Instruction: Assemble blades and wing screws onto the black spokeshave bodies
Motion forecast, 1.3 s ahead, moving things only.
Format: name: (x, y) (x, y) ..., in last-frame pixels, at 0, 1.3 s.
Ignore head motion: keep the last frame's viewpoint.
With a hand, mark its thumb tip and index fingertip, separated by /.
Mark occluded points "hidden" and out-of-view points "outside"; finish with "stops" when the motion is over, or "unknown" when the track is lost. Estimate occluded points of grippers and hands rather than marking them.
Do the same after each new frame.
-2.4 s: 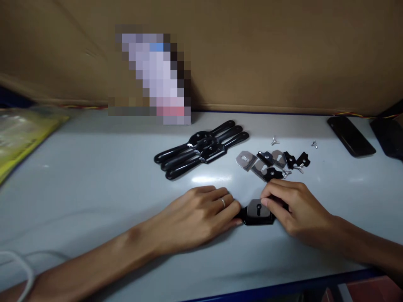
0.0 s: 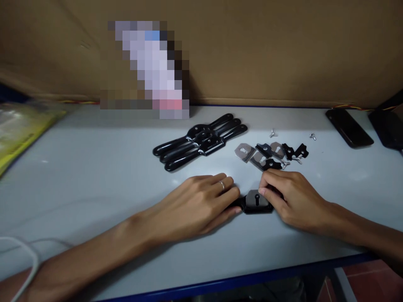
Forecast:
right hand: (262, 188)/(267, 197) (325, 133)/(323, 135)

